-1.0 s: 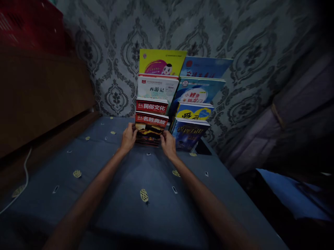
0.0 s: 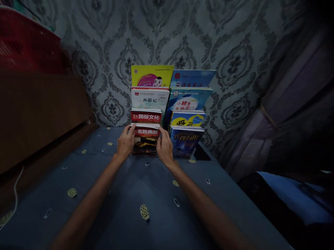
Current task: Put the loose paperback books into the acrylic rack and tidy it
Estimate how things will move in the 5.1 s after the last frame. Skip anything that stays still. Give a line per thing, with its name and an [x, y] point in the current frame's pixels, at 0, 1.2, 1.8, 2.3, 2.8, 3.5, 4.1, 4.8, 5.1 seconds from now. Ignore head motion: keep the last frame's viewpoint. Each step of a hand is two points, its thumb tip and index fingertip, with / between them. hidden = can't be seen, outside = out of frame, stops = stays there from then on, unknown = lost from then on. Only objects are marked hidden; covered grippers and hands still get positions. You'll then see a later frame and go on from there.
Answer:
left hand: [133, 133]/[136, 123] [132, 133]/[134, 124] [132, 132]/[130, 122] [136, 121]/[132, 113] [133, 128]/[132, 119] [135, 132]/[138, 123] [135, 132]/[133, 125] [135, 133]/[133, 124] [137, 133]/[133, 122]
right hand: [161, 138]/[157, 126] [161, 126]/[156, 130] [160, 126]/[157, 126] [158, 123]/[156, 117] [161, 126]/[160, 122] [159, 133]/[159, 126] [158, 134]/[158, 127] stops

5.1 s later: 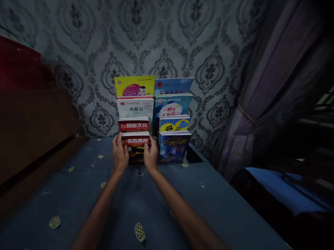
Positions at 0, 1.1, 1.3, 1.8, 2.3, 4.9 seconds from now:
left hand: [126, 143]/[121, 132] [165, 150]/[158, 137] [164, 150]/[159, 138] [165, 151]/[160, 138] [164, 147]/[163, 136] outside
right hand: [146, 144]/[147, 134] [184, 147]/[186, 139] [184, 148]/[185, 140] [184, 148]/[186, 140] [186, 148]/[188, 140] [185, 182]/[181, 175]

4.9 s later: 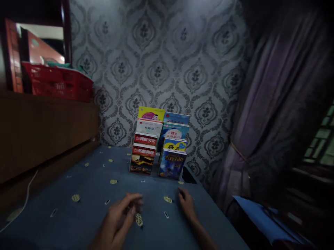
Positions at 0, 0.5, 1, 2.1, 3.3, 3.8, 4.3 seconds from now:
right hand: [179, 194]/[176, 189] [178, 195]/[175, 193] [177, 195]/[174, 194] [155, 151]/[158, 149] [154, 140]/[157, 136] [155, 137]/[158, 134] [159, 128]/[160, 120]

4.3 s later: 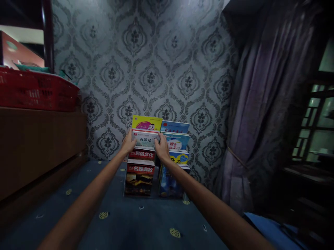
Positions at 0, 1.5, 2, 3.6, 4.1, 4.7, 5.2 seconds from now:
left hand: [135, 139]/[133, 128] [162, 137]/[165, 131] [163, 134]/[164, 134] [166, 147]/[171, 143] [166, 173]/[165, 158] [166, 175]/[162, 161] [169, 163]/[169, 150]
right hand: [156, 139]/[157, 130] [178, 139]/[175, 132] [180, 140]/[177, 132] unknown

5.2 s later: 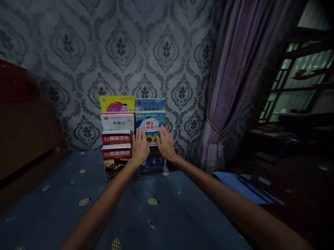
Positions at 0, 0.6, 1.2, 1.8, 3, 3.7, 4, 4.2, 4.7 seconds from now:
left hand: [145, 142]/[144, 129] [139, 127]/[143, 119] [127, 117]/[128, 112] [126, 116]/[128, 111] [133, 114]/[135, 112] [133, 113]/[135, 112] [136, 114]/[135, 113] stops
right hand: [158, 137]/[157, 129] [157, 127]/[155, 121] [155, 119]/[153, 111] [154, 119]/[152, 111] [154, 119]/[153, 111] [154, 119]/[153, 111] [155, 119]/[153, 110] [156, 119]/[153, 111] [160, 115]/[157, 111]

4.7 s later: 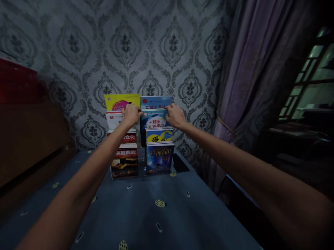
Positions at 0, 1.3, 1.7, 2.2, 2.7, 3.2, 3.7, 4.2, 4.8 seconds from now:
left hand: [143, 112]/[141, 111] [125, 138]/[128, 131] [125, 139]/[126, 130] [123, 152]/[124, 143] [126, 162]/[129, 151] [133, 200]/[139, 191] [132, 197]/[137, 188] [123, 156]/[123, 145] [124, 139]/[124, 129]
right hand: [167, 113]/[164, 109] [161, 135]/[159, 128] [161, 136]/[159, 128] [157, 150]/[154, 142] [154, 161]/[149, 151] [147, 196]/[141, 189] [148, 197]/[141, 189] unknown

